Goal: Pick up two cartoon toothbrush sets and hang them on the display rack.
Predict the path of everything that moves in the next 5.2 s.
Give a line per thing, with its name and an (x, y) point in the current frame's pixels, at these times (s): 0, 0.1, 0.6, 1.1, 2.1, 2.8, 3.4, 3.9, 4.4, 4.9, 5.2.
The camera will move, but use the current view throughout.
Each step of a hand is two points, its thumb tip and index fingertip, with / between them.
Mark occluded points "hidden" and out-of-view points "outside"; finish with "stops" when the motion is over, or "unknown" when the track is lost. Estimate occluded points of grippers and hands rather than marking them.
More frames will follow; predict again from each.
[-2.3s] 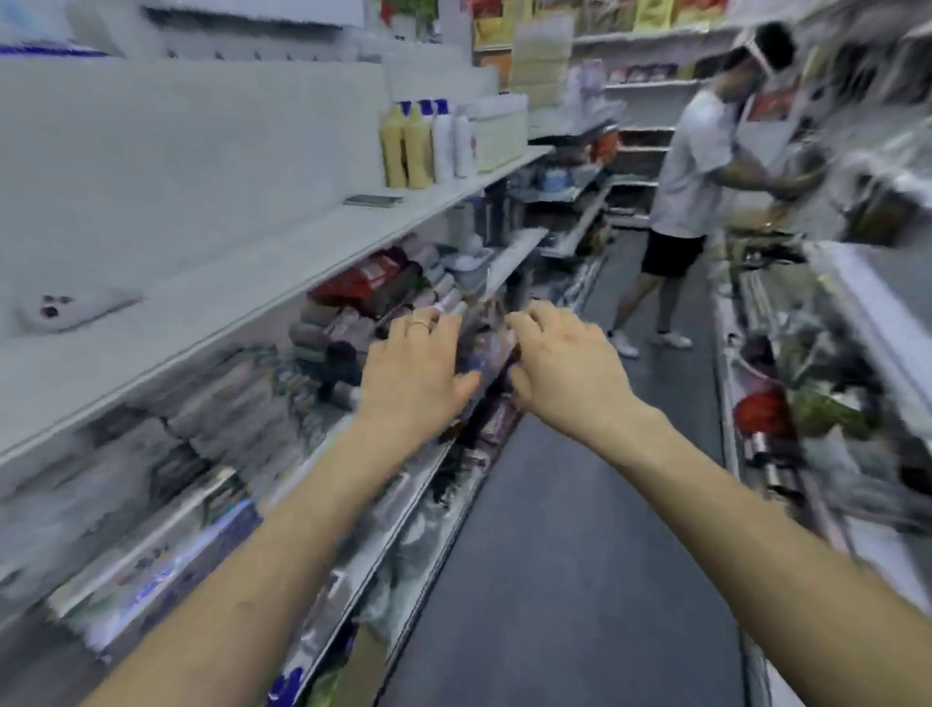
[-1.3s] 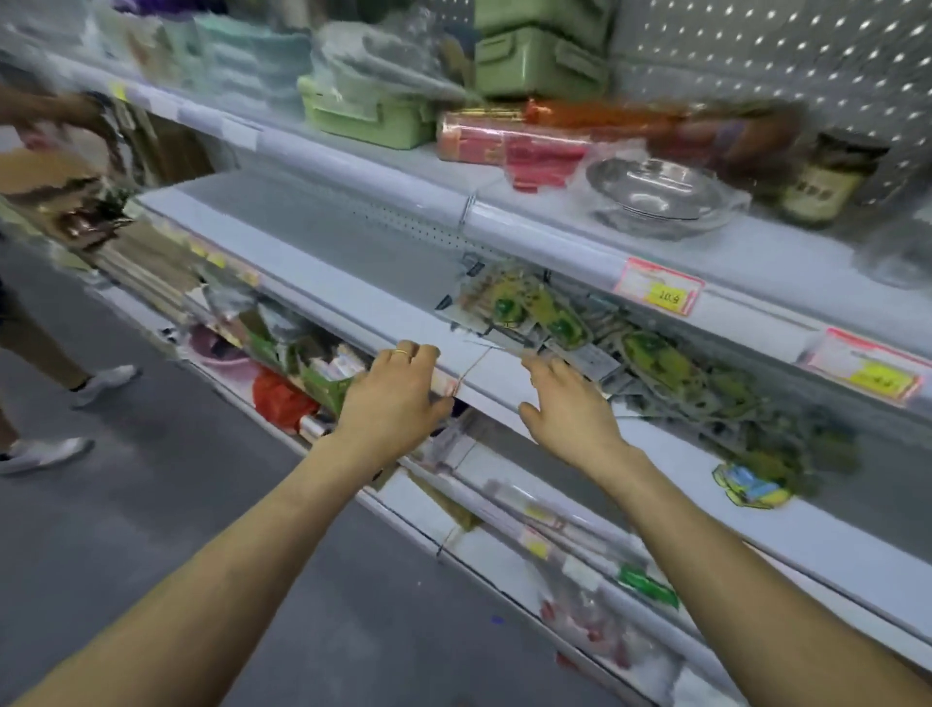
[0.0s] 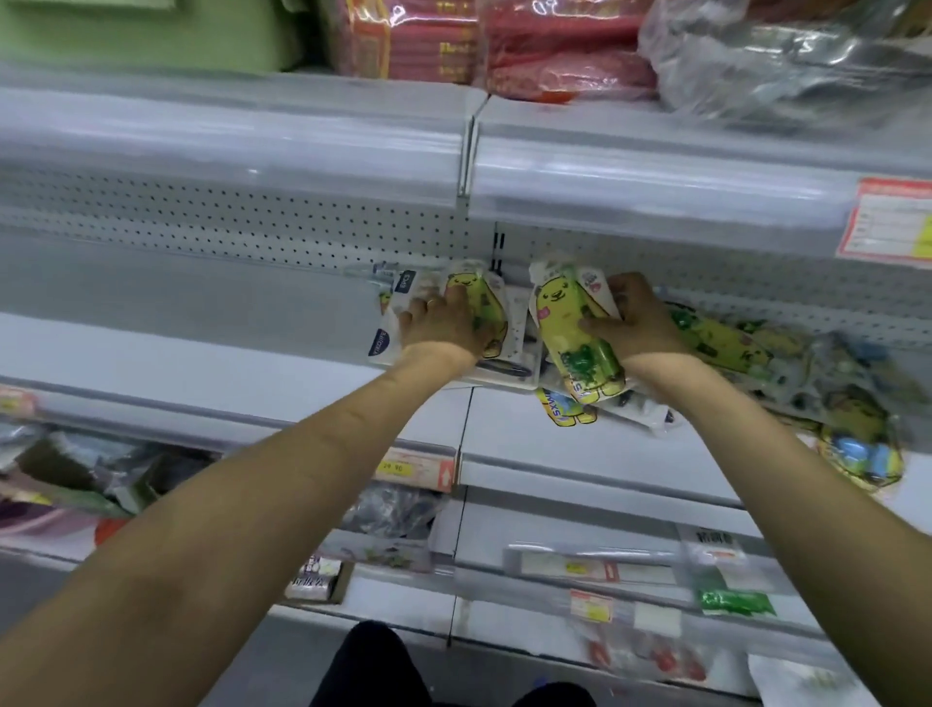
yellow bear toothbrush set with green brush: (577, 332) (576, 340) (576, 366) (696, 448) hidden hidden hidden hidden hidden hidden hidden
yellow bear toothbrush set with green brush: (478, 306) (479, 307) (484, 324) (586, 371) outside hidden hidden hidden hidden hidden hidden
left hand: (490, 326)/(453, 296) (497, 326)/(456, 293) (482, 341)/(479, 302) (559, 383)/(560, 349) outside unknown
right hand: (580, 318)/(598, 290) (592, 325)/(602, 300) (605, 379)/(595, 362) (733, 462)/(740, 452) unknown

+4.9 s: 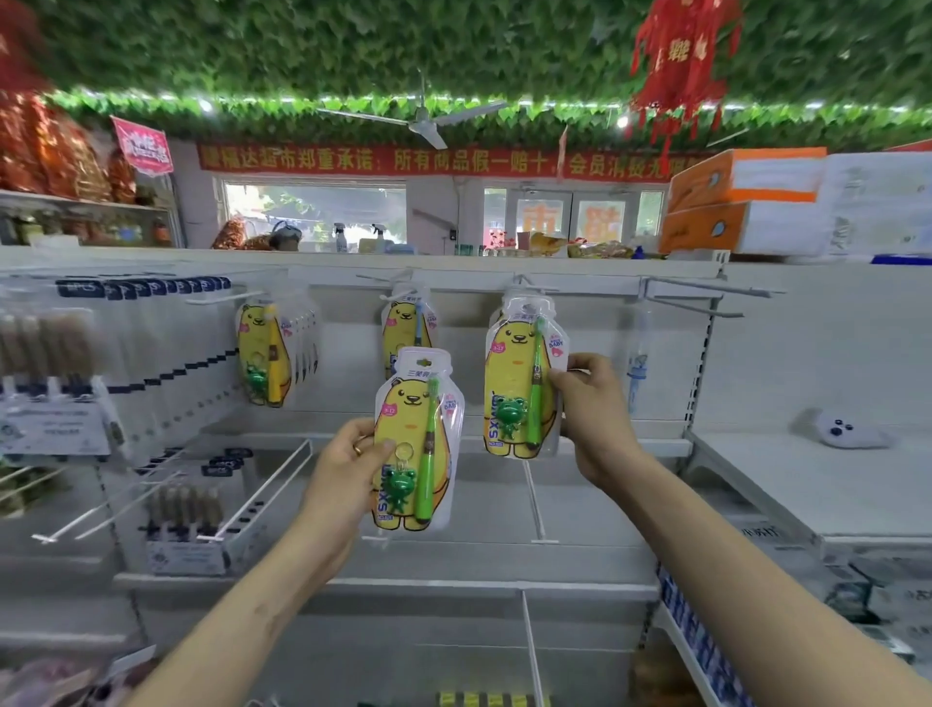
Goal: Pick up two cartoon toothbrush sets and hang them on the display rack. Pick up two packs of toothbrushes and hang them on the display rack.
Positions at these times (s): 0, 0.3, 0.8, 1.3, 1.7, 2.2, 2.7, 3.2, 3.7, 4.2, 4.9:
yellow bear toothbrush set with green brush: (523, 379) (518, 358) (518, 355) hidden hidden hidden hidden hidden hidden hidden hidden
yellow bear toothbrush set with green brush: (417, 442) (402, 445) (418, 451) (528, 414) (542, 404) (533, 388) (527, 365) (526, 354) (525, 360) hidden hidden
left hand: (385, 443)/(392, 431) (373, 447)/(379, 435) (389, 453)/(393, 440) (487, 407)/(497, 408) (499, 376)/(513, 386) (491, 373)/(502, 386) (494, 353)/(500, 357) (488, 354)/(490, 358) (733, 526)/(727, 481) outside unknown
right hand: (555, 371)/(558, 363) (544, 362)/(551, 354) (565, 383)/(567, 384) (573, 390)/(561, 396) (586, 370)/(573, 381) (571, 371)/(564, 380) (557, 347)/(557, 359) (557, 348)/(558, 354) (765, 536)/(777, 505) unknown

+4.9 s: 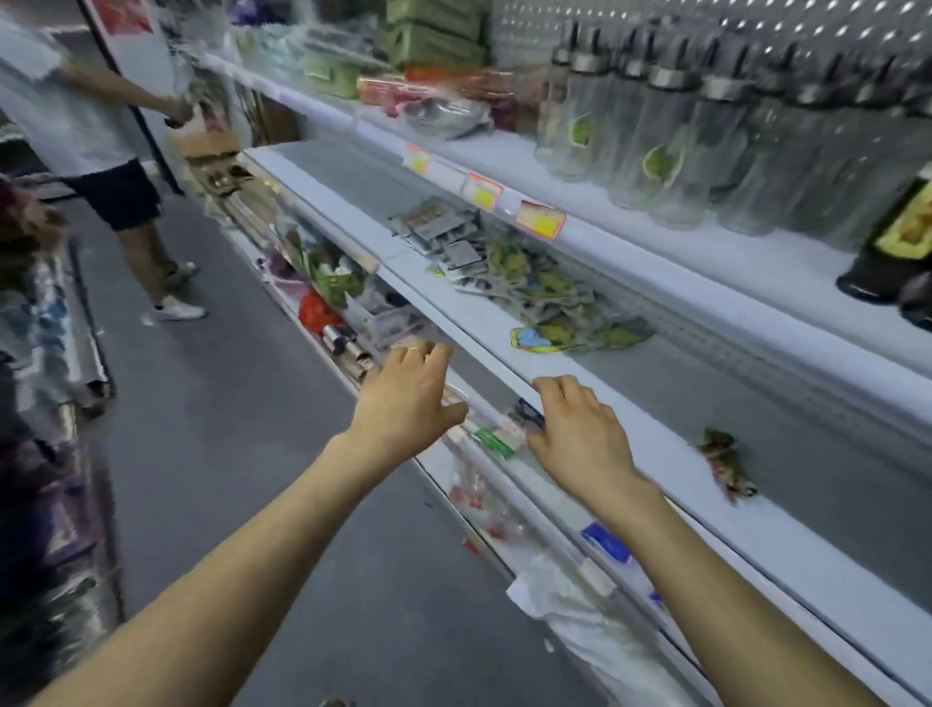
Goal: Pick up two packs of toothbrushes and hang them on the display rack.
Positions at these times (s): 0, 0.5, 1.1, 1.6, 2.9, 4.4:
white six-pack of toothbrushes: (431, 223) (431, 223) (431, 223) (431, 223) (390, 218) (358, 212)
white six-pack of toothbrushes: hidden hidden hidden hidden (408, 198) (421, 227)
left hand: (464, 403)/(444, 349) (370, 312)/(371, 278) (343, 237)/(343, 218) (367, 226)/(372, 212) (362, 211)/(368, 195) (337, 220)/(344, 208)
right hand: (533, 432)/(539, 392) (444, 360)/(461, 335) (395, 265)/(413, 249) (387, 256)/(407, 245) (394, 239)/(413, 232) (409, 224)/(448, 240)

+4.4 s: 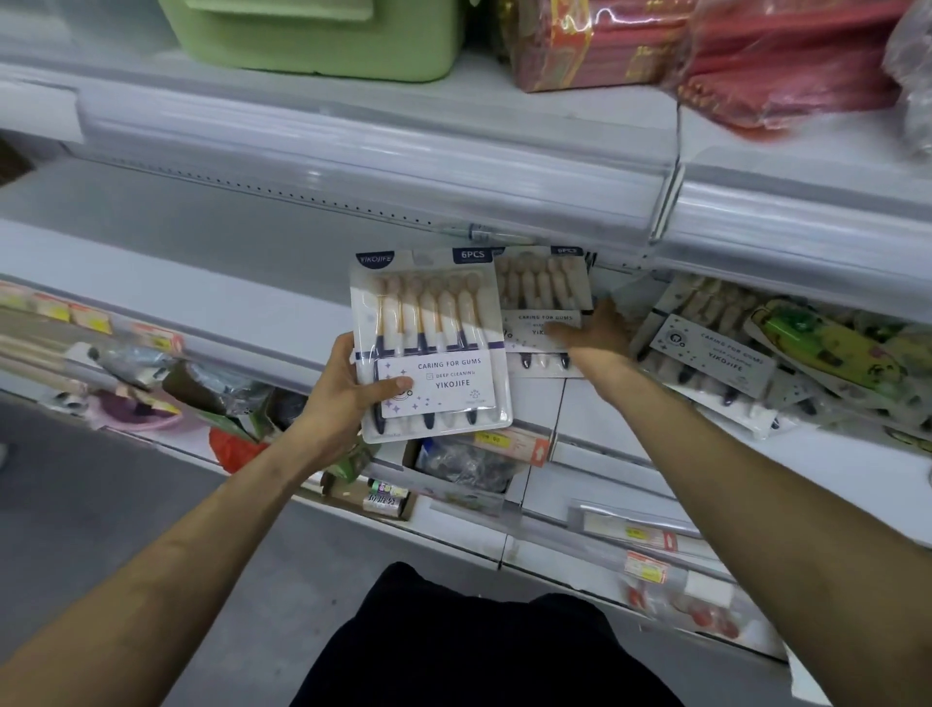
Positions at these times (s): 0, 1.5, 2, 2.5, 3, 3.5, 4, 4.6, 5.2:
white six-pack of toothbrushes: (430, 344) (809, 527) outside outside hidden hidden hidden hidden hidden
white six-pack of toothbrushes: (543, 311) outside outside hidden hidden hidden hidden hidden hidden
left hand: (406, 389)/(382, 345) (776, 571)/(758, 485) outside outside unknown
right hand: (540, 322)/(588, 311) outside outside unknown

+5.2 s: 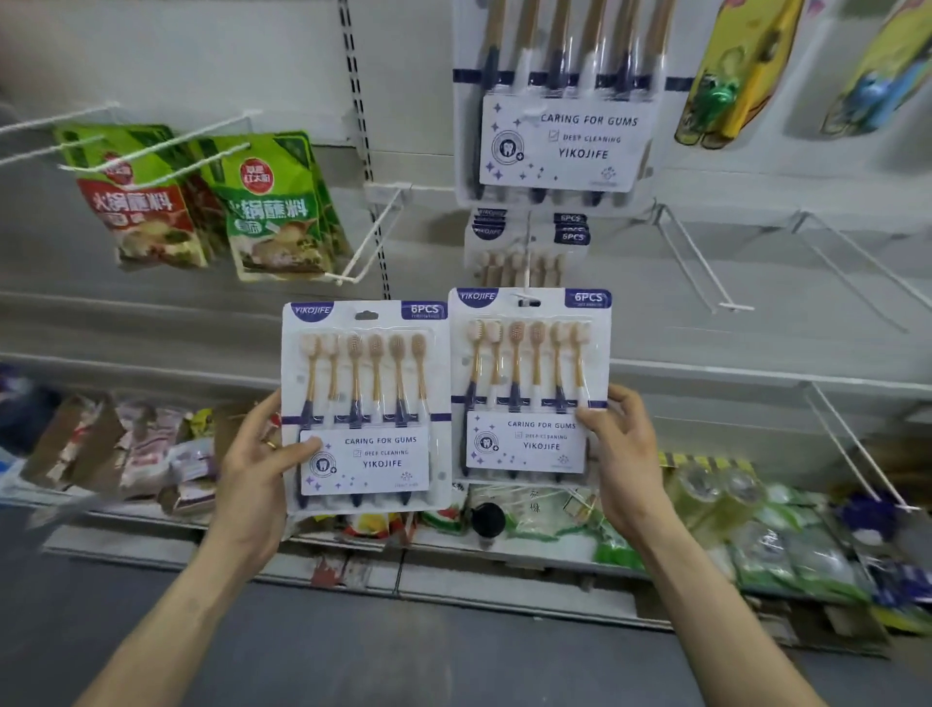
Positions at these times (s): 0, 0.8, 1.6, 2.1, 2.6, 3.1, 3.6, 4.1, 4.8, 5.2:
white six-pack of toothbrushes: (366, 407) (366, 427) (385, 438) (465, 415) (505, 391) (512, 388) (515, 328) (517, 311) (501, 300) (501, 300)
white six-pack of toothbrushes: (529, 386) (532, 321) (528, 294) (529, 267) (529, 267) (529, 267) hidden hidden hidden hidden
left hand: (317, 450)/(302, 395) (332, 473)/(311, 418) (348, 476)/(323, 423) (420, 449)/(404, 405) (439, 358)/(442, 381) (452, 350)/(450, 376) (462, 302)/(465, 316) (470, 294)/(469, 310) (621, 458)/(618, 422) outside
right hand: (583, 408)/(589, 392) (562, 345)/(570, 334) (573, 328)/(578, 327) (546, 395)/(534, 397) (580, 375)/(567, 370) (588, 370)/(578, 365) (571, 319)/(567, 328) (581, 305)/(578, 310) (679, 469)/(685, 435) outside

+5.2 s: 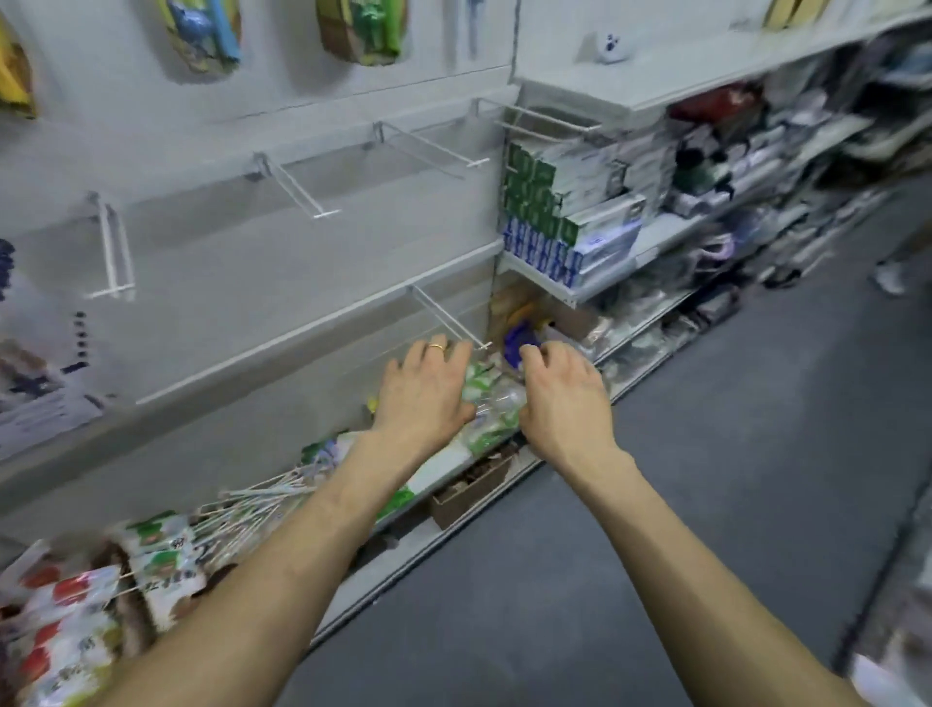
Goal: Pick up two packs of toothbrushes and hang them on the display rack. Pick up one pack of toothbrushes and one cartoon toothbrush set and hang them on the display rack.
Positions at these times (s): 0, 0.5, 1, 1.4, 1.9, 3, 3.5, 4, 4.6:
left hand: (472, 407)/(465, 348) (770, 357)/(765, 302) outside outside outside outside outside outside outside
right hand: (545, 409)/(537, 376) (836, 382)/(852, 338) outside outside outside outside outside outside outside

